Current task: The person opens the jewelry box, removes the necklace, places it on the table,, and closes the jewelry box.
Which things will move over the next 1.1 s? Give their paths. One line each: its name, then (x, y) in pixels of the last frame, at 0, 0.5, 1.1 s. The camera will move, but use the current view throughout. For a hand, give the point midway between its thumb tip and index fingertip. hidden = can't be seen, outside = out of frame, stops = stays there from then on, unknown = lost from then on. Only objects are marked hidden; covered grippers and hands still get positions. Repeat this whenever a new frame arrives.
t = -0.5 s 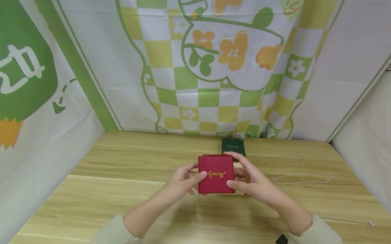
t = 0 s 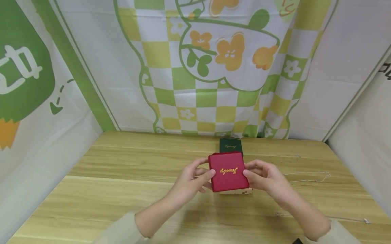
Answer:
red jewelry box: (229, 171) (236, 199) (238, 216)
left hand: (207, 164) (216, 189) (218, 210)
right hand: (235, 170) (241, 195) (244, 213)

